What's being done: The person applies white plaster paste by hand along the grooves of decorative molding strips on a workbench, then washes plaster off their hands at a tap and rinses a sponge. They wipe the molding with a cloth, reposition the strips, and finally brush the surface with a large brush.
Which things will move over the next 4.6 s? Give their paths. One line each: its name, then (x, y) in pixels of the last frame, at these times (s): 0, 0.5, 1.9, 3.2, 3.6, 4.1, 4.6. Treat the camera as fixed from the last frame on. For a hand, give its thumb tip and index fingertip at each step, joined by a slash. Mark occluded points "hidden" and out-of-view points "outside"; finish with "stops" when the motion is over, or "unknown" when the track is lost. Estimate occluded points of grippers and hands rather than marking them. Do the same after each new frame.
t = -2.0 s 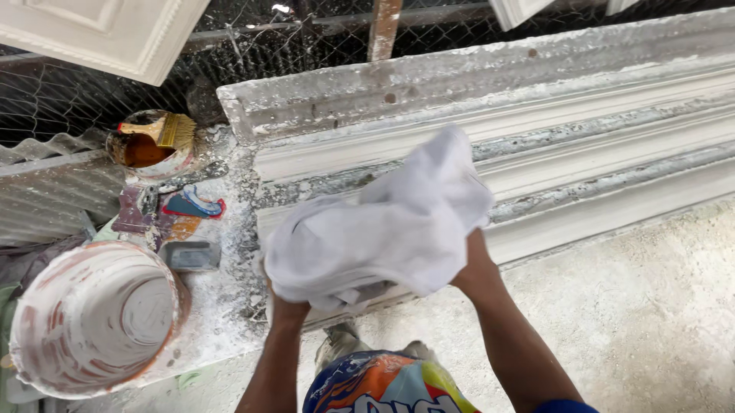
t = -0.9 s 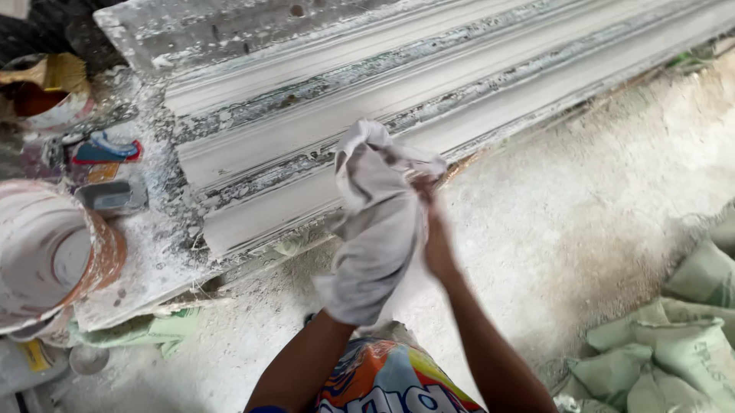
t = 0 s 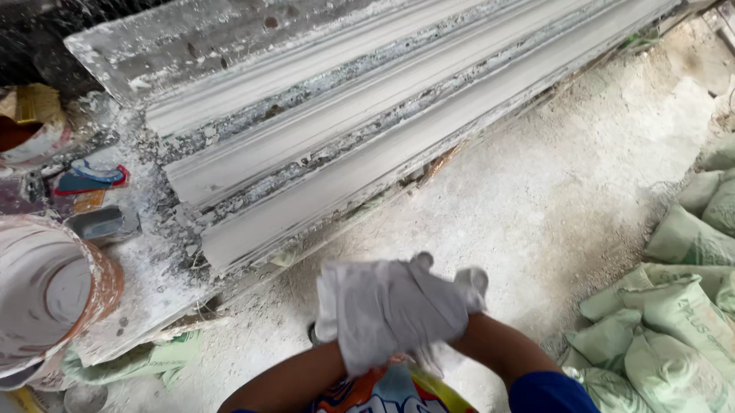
white cloth: (396, 310) (343, 293) (321, 231) outside outside hidden hidden
left hand: (429, 287)/(438, 271) (359, 266)/(373, 252) (296, 255)/(264, 228) outside unknown
right hand: (402, 245)/(382, 230) (413, 331)/(401, 299) (312, 233)/(307, 203) (309, 69)/(295, 51) (315, 121)/(307, 111) (333, 160)/(320, 140) (347, 155)/(344, 137)

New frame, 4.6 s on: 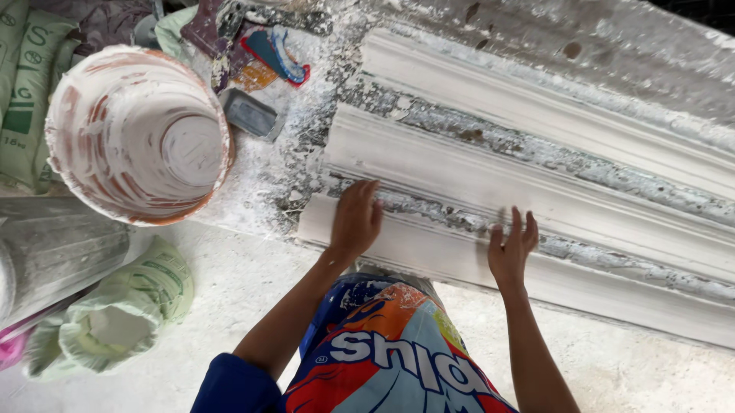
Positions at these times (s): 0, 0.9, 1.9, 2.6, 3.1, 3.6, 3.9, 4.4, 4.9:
wide white plaster molding strip: (563, 206) (563, 206) (563, 206) (566, 209) (559, 208) (560, 210) (559, 208) (579, 212) (574, 182)
left hand: (378, 200)/(375, 180) (337, 165)/(325, 152) (336, 183)/(311, 179) (332, 139)/(312, 145) (306, 137)/(321, 158) (323, 144)/(325, 167) (324, 142)/(324, 166) (317, 128)/(316, 151) (415, 215)/(415, 209)
right hand: (497, 228)/(513, 210) (524, 269)/(534, 261) (502, 221)/(501, 222) (518, 227)/(510, 229) (514, 226)/(509, 228) (511, 223)/(509, 226) (514, 226)/(511, 228) (526, 230)/(517, 229) (552, 206)/(546, 204)

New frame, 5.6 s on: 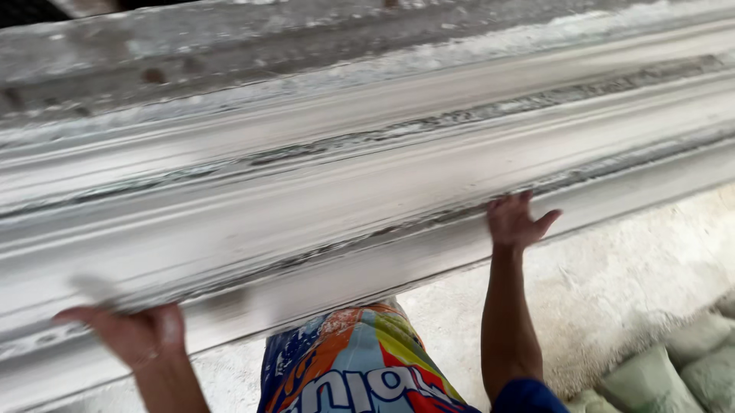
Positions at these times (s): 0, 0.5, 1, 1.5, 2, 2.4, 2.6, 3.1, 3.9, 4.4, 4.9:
wide white plaster molding strip: (379, 193) (401, 176) (392, 138) (389, 126) (346, 131) (344, 126) (341, 126) (334, 122) stops
left hand: (41, 316)/(82, 257) (103, 245)/(67, 241) (79, 235)/(87, 206) (89, 225)/(109, 183) (111, 207)/(141, 171) (123, 196)/(161, 171) (126, 190)/(163, 167) (124, 176)/(159, 151) (155, 175)/(176, 169) (161, 177)/(188, 178) (169, 175)/(191, 184)
right hand: (567, 204)/(531, 184) (581, 165)/(568, 139) (577, 122)/(560, 99) (568, 114)/(550, 91) (553, 101)/(528, 76) (535, 92)/(507, 80) (498, 117)/(480, 113) (485, 104)/(467, 90) (482, 106)/(462, 95) (479, 107)/(462, 111) (475, 108)/(459, 126)

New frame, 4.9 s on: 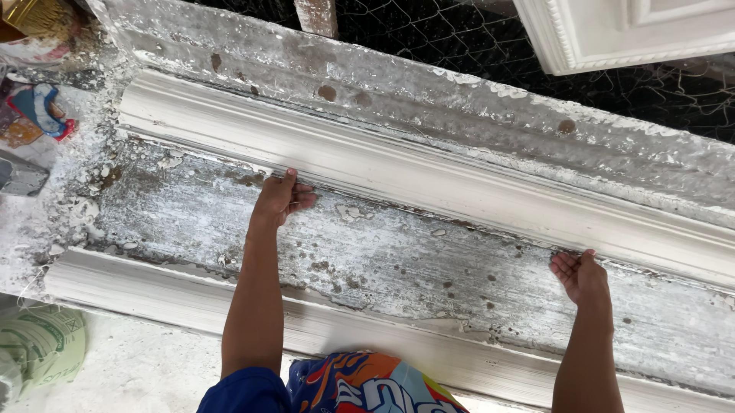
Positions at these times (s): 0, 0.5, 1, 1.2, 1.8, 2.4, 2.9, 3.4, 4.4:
wide white plaster molding strip: (448, 186) (475, 160) stops
narrow white plaster molding strip: (431, 353) (431, 353) (431, 353) (431, 353) (431, 353) (398, 321) (396, 314) (394, 315) (397, 295)
left hand: (290, 169)/(301, 182) (282, 182)/(293, 189) (219, 232)/(224, 229) (153, 252)/(154, 245) (115, 264)/(107, 251) (117, 255)/(117, 249) (127, 245)/(139, 256) (124, 247)/(137, 257) (229, 302)/(246, 305)
right hand: (593, 246)/(566, 252) (568, 254)/(549, 258) (449, 269)/(444, 268) (381, 280)/(377, 277) (314, 351)/(322, 343) (299, 335)/(295, 337) (297, 335)/(293, 339) (304, 330)/(300, 331) (274, 324)/(272, 325)

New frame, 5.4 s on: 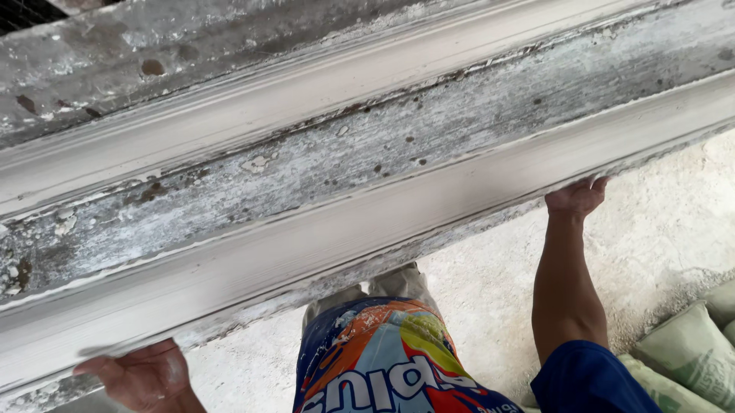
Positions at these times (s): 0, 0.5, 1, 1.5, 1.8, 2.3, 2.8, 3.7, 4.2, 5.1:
narrow white plaster molding strip: (379, 218) (395, 201) (408, 131) (409, 91) (366, 93) (345, 93) (344, 91) (344, 92) (346, 95) (338, 76)
left hand: (78, 366)/(84, 317) (122, 316)/(119, 280) (100, 260)/(99, 230) (113, 198)/(116, 178) (95, 210)/(102, 187) (94, 187)/(108, 159) (98, 183)/(118, 157) (91, 171)/(136, 156) (93, 171)/(154, 186) (268, 203)/(236, 203)
right hand: (611, 177)/(597, 147) (624, 156)/(603, 129) (614, 90)/(599, 67) (602, 42)/(584, 22) (586, 34)/(567, 13) (569, 31)/(548, 11) (557, 27)/(543, 8) (575, 9)/(533, 31) (570, 6)/(530, 47) (423, 131)/(420, 136)

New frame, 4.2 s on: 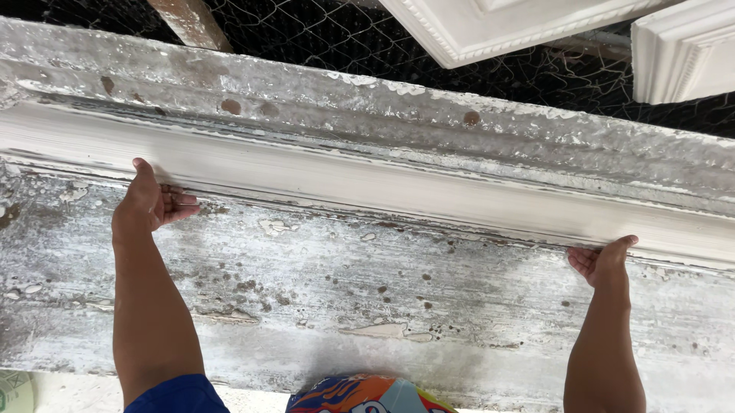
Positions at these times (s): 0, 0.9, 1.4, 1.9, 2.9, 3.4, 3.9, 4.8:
narrow white plaster molding strip: (396, 195) (398, 175) stops
long gray and brown patterned mold: (408, 122) (408, 122) (408, 122) (408, 122) (447, 125) (440, 156) (474, 177) (425, 331)
left hand: (137, 160)/(183, 191) (272, 263)/(244, 248) (291, 323)/(269, 286) (153, 303)/(182, 239) (356, 89)/(335, 78) (325, 122)/(311, 122) (287, 174)/(270, 178) (228, 367)/(228, 353)
right hand: (639, 232)/(585, 239) (448, 267)/(444, 268) (297, 286)/(279, 280) (265, 249)/(247, 235) (596, 220)/(596, 207) (677, 169)/(681, 183) outside (598, 405)/(617, 390)

